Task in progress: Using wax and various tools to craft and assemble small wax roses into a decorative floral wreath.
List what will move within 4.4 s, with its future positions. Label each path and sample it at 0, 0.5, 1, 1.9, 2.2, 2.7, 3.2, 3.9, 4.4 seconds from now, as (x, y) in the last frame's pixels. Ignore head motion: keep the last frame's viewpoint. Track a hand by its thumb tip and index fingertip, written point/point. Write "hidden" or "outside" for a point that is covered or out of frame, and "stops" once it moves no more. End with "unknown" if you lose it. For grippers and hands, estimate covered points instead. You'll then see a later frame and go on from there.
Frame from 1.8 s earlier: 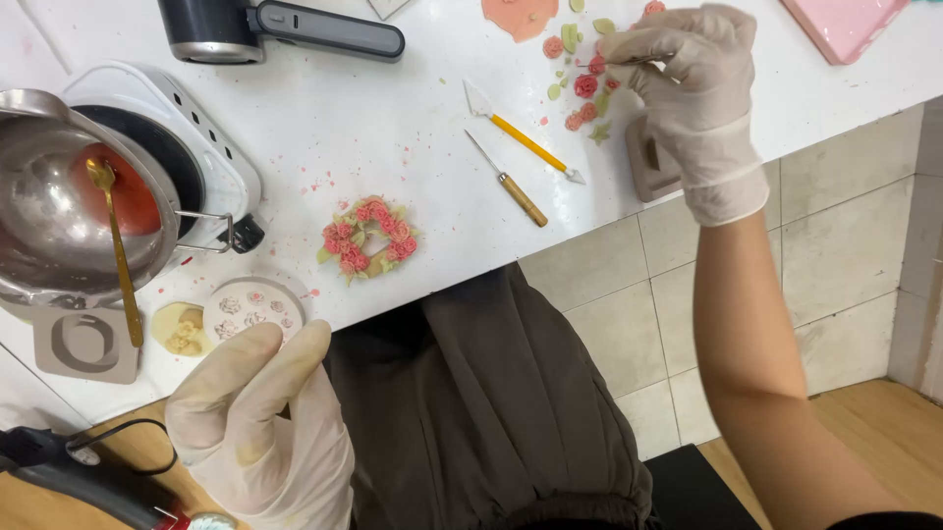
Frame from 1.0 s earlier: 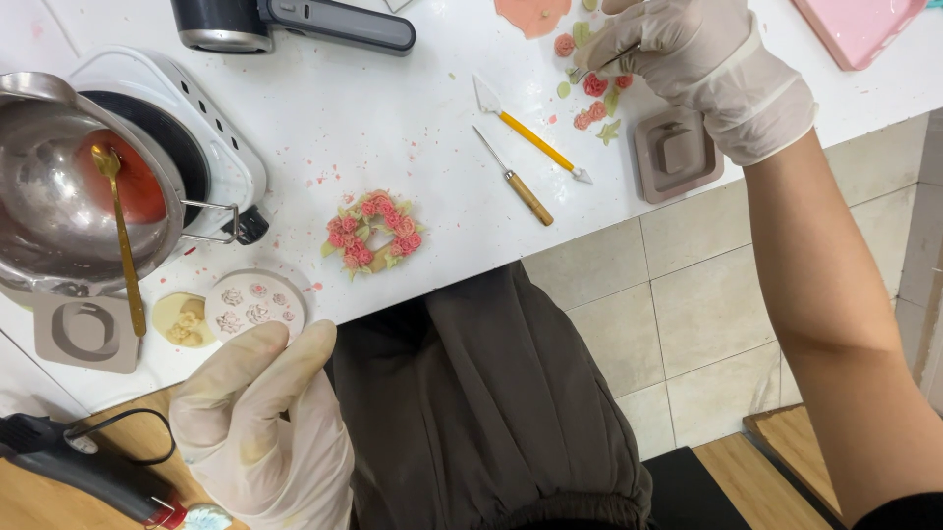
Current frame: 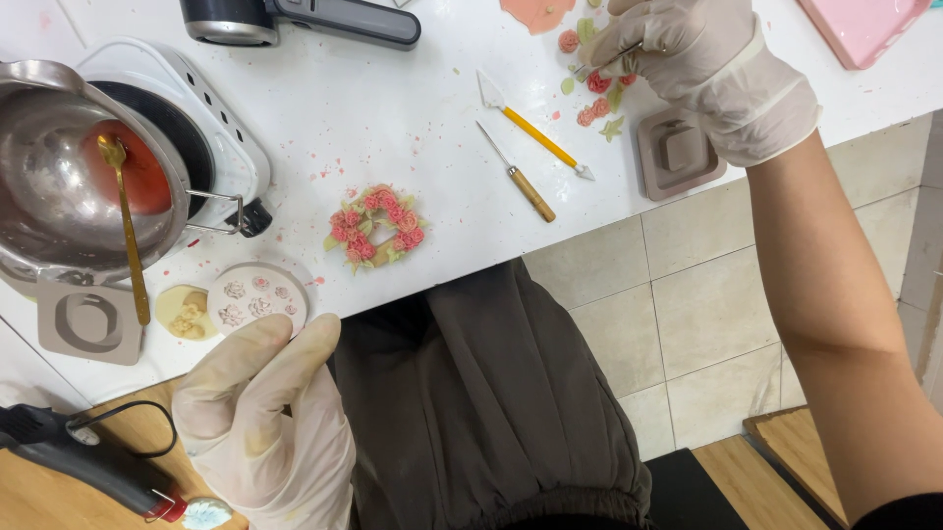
curved metal tweezers: (625, 52) (617, 53) (613, 97) (569, 158) (562, 160) (569, 146) (461, 150) (501, 133) (537, 81)
small green wax leaf: (579, 74) (578, 69) (516, 113) hidden hidden (454, 169) (252, 158) hidden hidden
left hand: (323, 342)/(310, 331) (320, 335)/(312, 328) (441, 153)/(472, 144) (446, 151)/(494, 154) (444, 153)/(489, 153) (404, 145)/(492, 147) (319, 187)/(387, 171) (341, 42)/(313, 4) (385, 43)/(387, 48)
right hand: (628, 66)/(599, 68) (615, 52)/(606, 62) (574, 110)/(580, 92) (518, 173)/(523, 152) (515, 177)/(520, 152) (523, 159)/(536, 143) (408, 182)/(420, 154) (475, 145)/(475, 119) (511, 80)/(516, 53)

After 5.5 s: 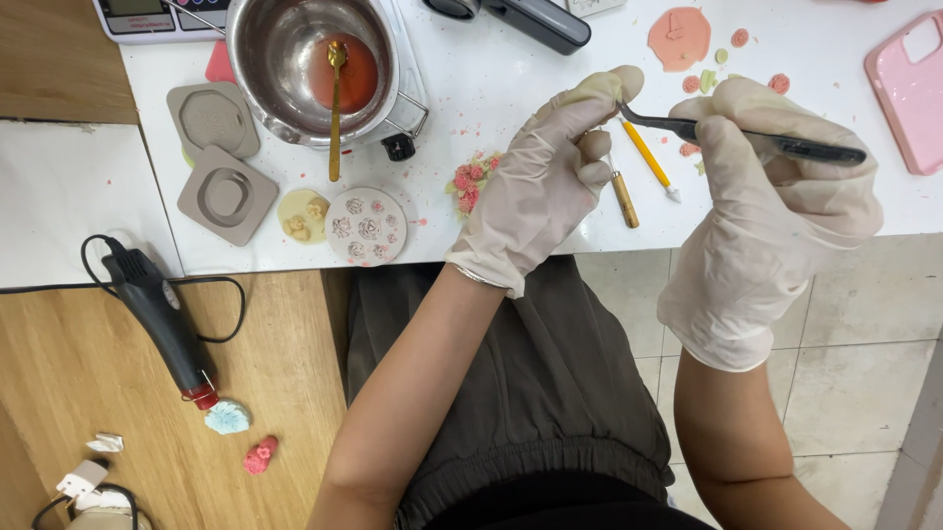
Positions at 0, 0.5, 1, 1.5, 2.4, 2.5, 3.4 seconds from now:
curved metal tweezers: (741, 137) (740, 131) (726, 133) (722, 134) (730, 121) stops
left hand: (597, 108)/(616, 82) (590, 107)/(619, 89) (596, 101)/(599, 99) (599, 103)/(614, 92) (581, 99)/(608, 74) (584, 99)/(612, 72) (589, 99)/(624, 82)
right hand: (708, 122)/(740, 119) (720, 116)/(735, 103) (702, 123)/(722, 102) (692, 122)/(718, 110) (713, 102)/(732, 90) (711, 101)/(724, 90) (710, 103)/(723, 105)

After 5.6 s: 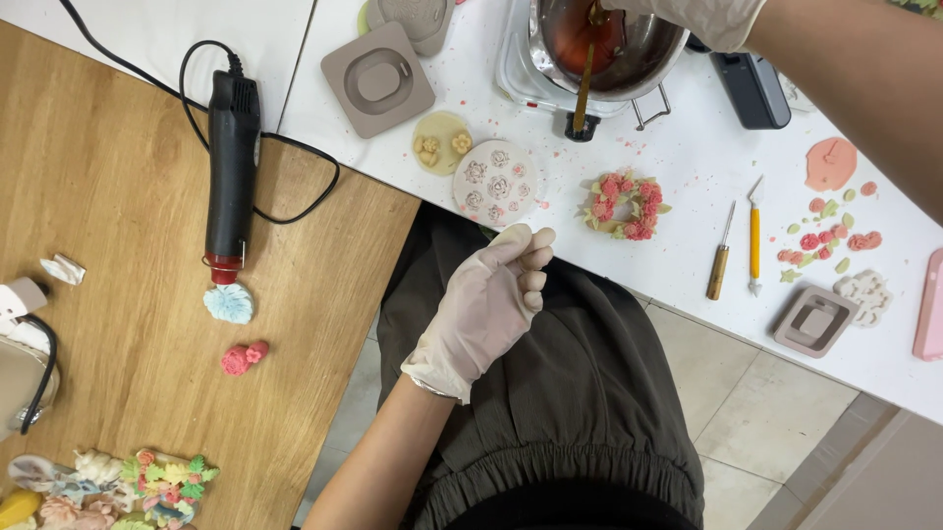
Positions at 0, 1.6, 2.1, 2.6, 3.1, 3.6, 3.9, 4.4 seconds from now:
curved metal tweezers: hidden hidden hidden (723, 36) (848, 304) (854, 312) (782, 339) (840, 329)
left hand: (519, 235)/(547, 241) (521, 238)/(542, 237) (521, 217)/(546, 220) (516, 222)/(538, 227) (552, 219)/(560, 223) (598, 232)/(587, 234) (684, 297)/(665, 305) (654, 270)/(645, 273)

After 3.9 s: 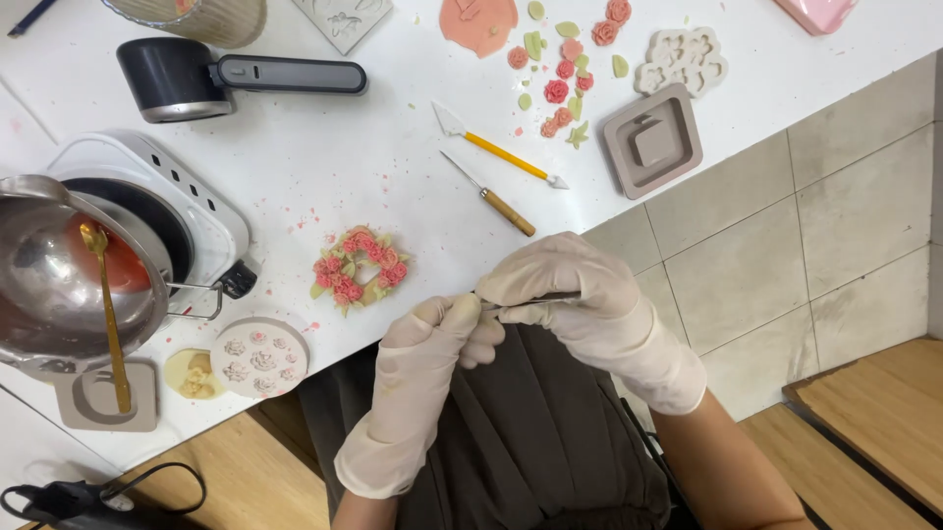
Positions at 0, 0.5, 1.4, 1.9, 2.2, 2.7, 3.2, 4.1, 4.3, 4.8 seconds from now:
curved metal tweezers: (539, 302) (639, 158) (614, 147) (613, 120) (617, 110) (618, 110) (636, 156) (543, 275) (530, 274) (490, 260)
tiny pink wax bud: hidden (572, 105) (572, 105) (572, 105) (572, 105) (570, 110) (533, 171) (418, 242) (408, 241) (375, 233)
left hand: (462, 302)/(475, 298) (416, 305)/(432, 289) (430, 317)/(421, 288) (430, 317)/(424, 292) (433, 320)/(425, 292) (434, 326)/(427, 293) (516, 182)/(508, 138) (403, 218)/(437, 198) (393, 221)/(425, 195) (371, 219)/(403, 188)
right hand: (508, 313)/(512, 297) (620, 168)/(627, 154) (595, 141)/(610, 141) (603, 131)/(605, 114) (609, 118)/(606, 109) (606, 120)/(603, 116) (624, 151)/(620, 140) (521, 285)/(544, 249) (514, 282)/(529, 245) (473, 261)/(485, 233)

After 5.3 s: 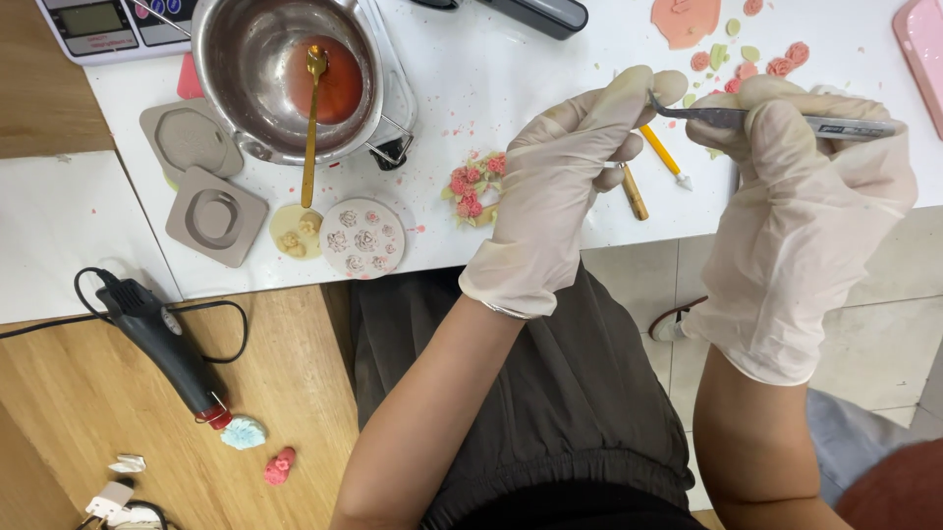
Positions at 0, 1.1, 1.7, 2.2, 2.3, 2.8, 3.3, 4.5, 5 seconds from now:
curved metal tweezers: (774, 121) (479, 86) (311, 103) (445, 137) (472, 144) (605, 178) (602, 205) (574, 169) (574, 165)
wax rose wreath: (477, 188) (477, 188) (477, 188) (477, 188) (477, 188) (477, 188) (500, 180) (510, 183) (508, 183)
tiny pink wax bud: (651, 97) (392, 111) hidden hidden hidden (527, 180) (543, 200) (520, 167) (520, 167)
left hand: (632, 93)/(637, 97) (433, 290)/(462, 278) (368, 339)/(395, 327) (375, 338)/(400, 325) (386, 333)/(405, 316) (483, 254)/(490, 150) (523, 200)/(458, 136) (550, 216)/(451, 177) (548, 216)/(451, 177)
right hand: (775, 109)/(768, 115) (465, 76)/(484, 75) (315, 103)/(300, 103) unknown

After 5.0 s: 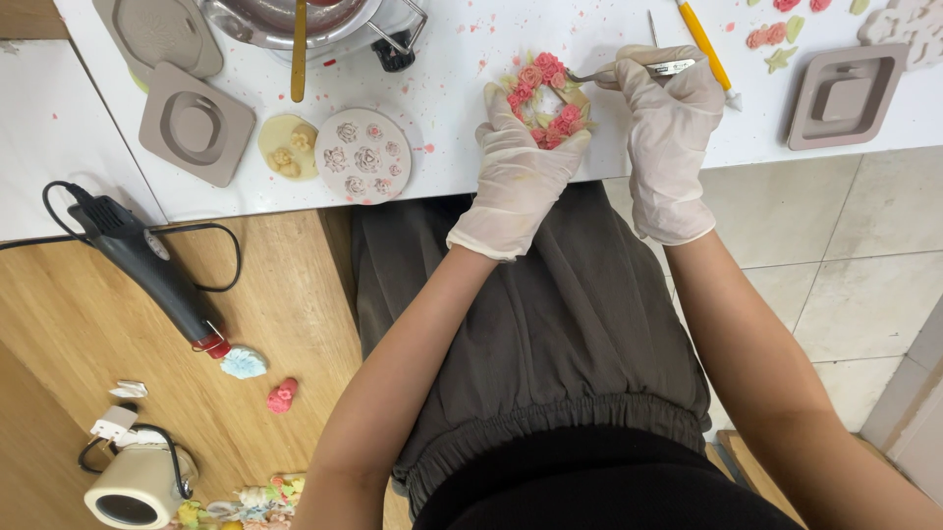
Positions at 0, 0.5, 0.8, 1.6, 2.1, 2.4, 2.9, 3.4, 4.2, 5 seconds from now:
curved metal tweezers: (634, 71) (632, 67) (634, 68) (638, 68) (662, 58) (683, 64) (641, 53) (636, 59) stops
left hand: (588, 139)/(481, 89) (586, 137)/(479, 89) (584, 138)/(478, 89) (584, 137)/(478, 88) (583, 140)/(477, 88) (566, 151)/(465, 81) (549, 165)/(469, 102) (549, 164)/(470, 100) stops
right hand: (626, 63)/(625, 66) (625, 59)/(638, 89) (629, 57)/(630, 63) (630, 55)/(636, 56) (657, 47)/(662, 47) (675, 57)/(682, 50) (631, 62)/(641, 69) (624, 63)/(641, 75) (623, 64)/(638, 74) (625, 61)/(649, 76)

